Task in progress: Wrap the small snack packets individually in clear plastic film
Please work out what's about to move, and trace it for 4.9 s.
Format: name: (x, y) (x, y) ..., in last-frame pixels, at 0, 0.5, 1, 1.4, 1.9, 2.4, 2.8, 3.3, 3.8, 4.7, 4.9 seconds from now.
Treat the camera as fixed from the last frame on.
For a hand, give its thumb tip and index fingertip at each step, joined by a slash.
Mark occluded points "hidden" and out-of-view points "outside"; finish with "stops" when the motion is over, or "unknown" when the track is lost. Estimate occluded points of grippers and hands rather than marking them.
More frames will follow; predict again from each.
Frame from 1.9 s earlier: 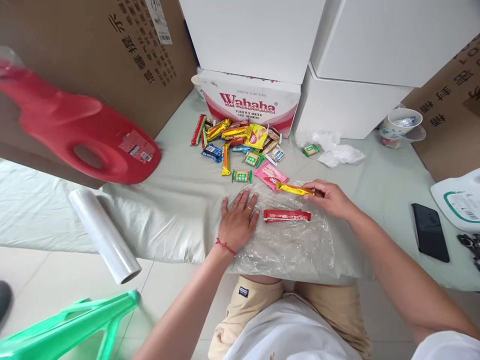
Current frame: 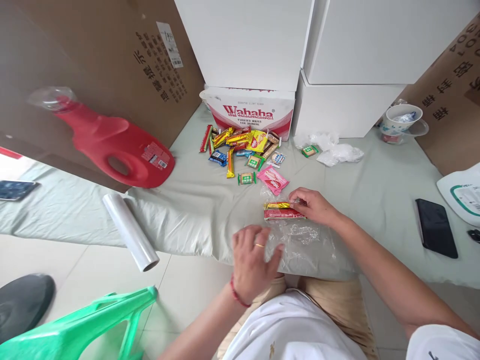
long red snack bar: (284, 214) (280, 215) (287, 214) (287, 214) (289, 235) (290, 233) (287, 234) (274, 242) (274, 241) (277, 245) (277, 244)
long gold snack bar: (279, 205) (278, 205) (285, 206) (285, 206) (281, 229) (280, 231) (279, 229) (272, 233) (274, 232) (271, 236) (271, 236)
clear plastic film sheet: (296, 233) (293, 229) (294, 223) (294, 225) (291, 245) (301, 260) (305, 252) (281, 257) (275, 255) (279, 261) (283, 259)
left hand: (275, 242)/(270, 229) (262, 243)/(271, 236) (252, 192)/(250, 193) (264, 199)/(262, 203) (235, 237)/(227, 227) (284, 262)/(307, 250) (302, 281)/(294, 270) (259, 247)/(243, 238) (232, 234)/(234, 236) (253, 260)/(259, 259) (256, 255)/(259, 258)
right hand: (291, 204)/(290, 205) (292, 208)/(294, 210) (290, 237)/(293, 222) (297, 258)/(295, 264) (330, 251)/(326, 243) (302, 226)/(289, 224) (282, 205)/(279, 211) (288, 230)/(282, 231) (296, 252)/(281, 248) (305, 261)/(301, 263) (315, 224)/(316, 216)

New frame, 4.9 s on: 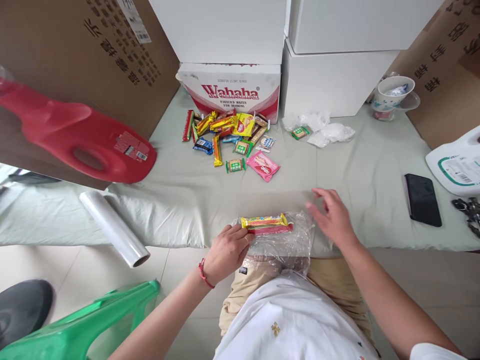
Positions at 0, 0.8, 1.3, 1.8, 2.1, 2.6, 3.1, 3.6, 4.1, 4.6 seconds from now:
long red snack bar: (270, 229) (269, 231) (268, 233) (256, 234) (257, 233) (277, 231) (279, 231) (279, 231) (280, 226) (281, 222)
long gold snack bar: (264, 221) (266, 221) (265, 223) (255, 224) (254, 225) (273, 220) (277, 221) (278, 221) (279, 217) (279, 213)
clear plastic film sheet: (277, 243) (271, 242) (268, 225) (265, 226) (263, 225) (276, 226) (283, 225) (285, 225) (270, 211) (279, 216)
left hand: (250, 241)/(253, 244) (237, 253)/(249, 248) (235, 222)/(236, 224) (233, 224)/(235, 224) (239, 219)/(238, 225) (260, 230)/(264, 218) (262, 232)/(271, 218) (263, 232)/(272, 218) (268, 230)/(272, 216) (267, 225)/(279, 214)
right hand: (308, 206)/(309, 199) (303, 258)/(289, 260) (294, 215)/(297, 221) (274, 229)/(259, 220) (267, 228)/(255, 221) (287, 207)/(278, 197) (297, 206)/(297, 207) (298, 217)/(301, 219) (271, 221)/(267, 221) (267, 245)/(258, 229)

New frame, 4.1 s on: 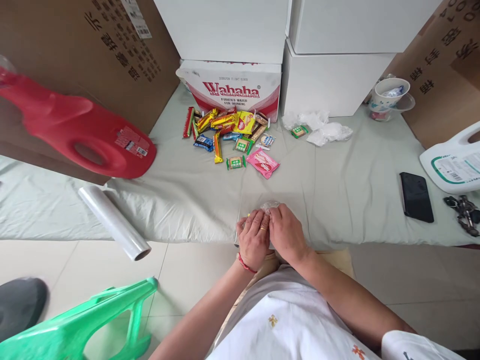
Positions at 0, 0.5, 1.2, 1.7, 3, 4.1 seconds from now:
long red snack bar: (279, 221) (280, 217) (270, 217) (254, 206) (274, 217) (401, 117)
long gold snack bar: (278, 212) (278, 208) (263, 212) (252, 200) (277, 209) (395, 112)
clear plastic film sheet: (269, 207) (278, 212) (269, 214) (254, 203) (276, 213) (399, 115)
left hand: (267, 225)/(271, 212) (267, 220)/(278, 209) (265, 218)/(264, 207) (230, 213)/(228, 189) (277, 197)/(271, 190) (236, 213)/(237, 211)
right hand: (270, 217)/(266, 217) (266, 240)/(257, 225) (268, 224)/(264, 206) (265, 217)/(257, 201) (281, 220)/(274, 223) (422, 107)/(410, 121)

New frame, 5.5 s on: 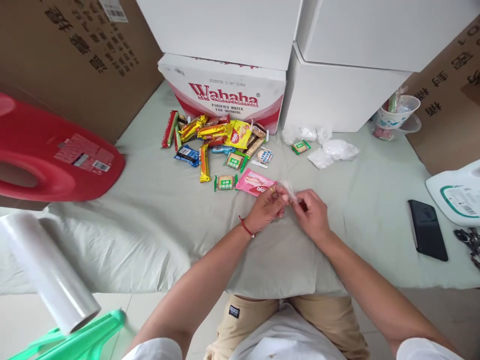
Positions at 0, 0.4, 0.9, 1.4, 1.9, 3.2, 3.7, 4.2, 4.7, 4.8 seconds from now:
clear plastic film sheet: (289, 192) (287, 189) (292, 195) (295, 188) (294, 189) (298, 195) (290, 184) (282, 200) (282, 193) (290, 190)
left hand: (290, 196)/(287, 197) (293, 198)/(284, 202) (293, 203)/(284, 206) (285, 195)/(279, 199) (275, 190)/(269, 192) (273, 198)/(279, 199) (273, 181)/(282, 197) (280, 188)/(276, 200) (266, 183)/(268, 190) (258, 178)/(259, 188)
right hand: (294, 198)/(296, 203) (294, 203)/(288, 200) (298, 198)/(298, 206) (313, 189)/(313, 195) (315, 189)/(317, 196) (321, 181)/(320, 189) (299, 206)/(289, 203) (281, 228)/(273, 227) (300, 197)/(296, 204) (316, 196)/(313, 204)

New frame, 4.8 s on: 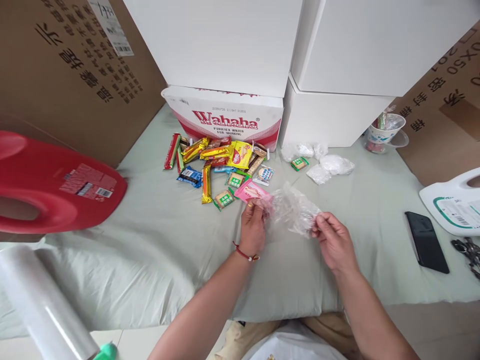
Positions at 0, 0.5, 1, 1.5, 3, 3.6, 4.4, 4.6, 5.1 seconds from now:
clear plastic film sheet: (293, 210) (312, 220) (310, 206) (307, 211) (347, 238) (329, 237) (310, 237) (314, 243) (314, 250)
left hand: (262, 200)/(262, 208) (271, 200)/(268, 210) (271, 202)/(267, 210) (270, 204)/(269, 212) (289, 240)/(287, 231) (291, 228)/(289, 239) (263, 218)/(262, 228) (274, 226)/(269, 232) (270, 242)/(264, 236)
right hand: (318, 216)/(316, 223) (360, 215)/(362, 218) (278, 240)/(286, 226) (280, 236)/(284, 232) (267, 263)/(254, 254) (327, 255)/(319, 245) (331, 239)/(331, 249) (325, 252)/(320, 238) (313, 231)/(314, 233)

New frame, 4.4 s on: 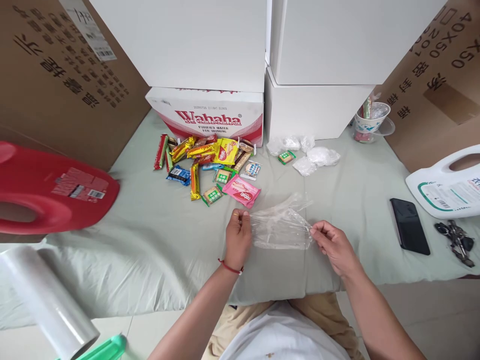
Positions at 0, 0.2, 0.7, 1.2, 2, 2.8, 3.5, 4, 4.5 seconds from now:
clear plastic film sheet: (281, 224) (285, 230) (283, 236) (281, 255) (289, 247) (274, 236) (276, 256) (259, 258) (259, 258)
pink snack packet: (241, 191) (241, 191) (241, 191) (241, 191) (241, 191) (241, 191) (237, 188) (287, 171) (267, 234)
left hand: (247, 211)/(247, 221) (257, 218)/(254, 224) (253, 233)/(249, 228) (269, 213)/(265, 226) (243, 223)/(244, 225) (259, 224)/(257, 209) (250, 240)/(240, 218) (253, 242)/(239, 218) (240, 238)/(239, 218)
right hand: (310, 227)/(313, 237) (305, 240)/(303, 227) (293, 220)/(296, 223) (296, 229)/(297, 232) (290, 203)/(293, 196) (282, 243)/(284, 216) (238, 195)/(247, 183) (283, 184)/(283, 162) (253, 224)/(249, 212)

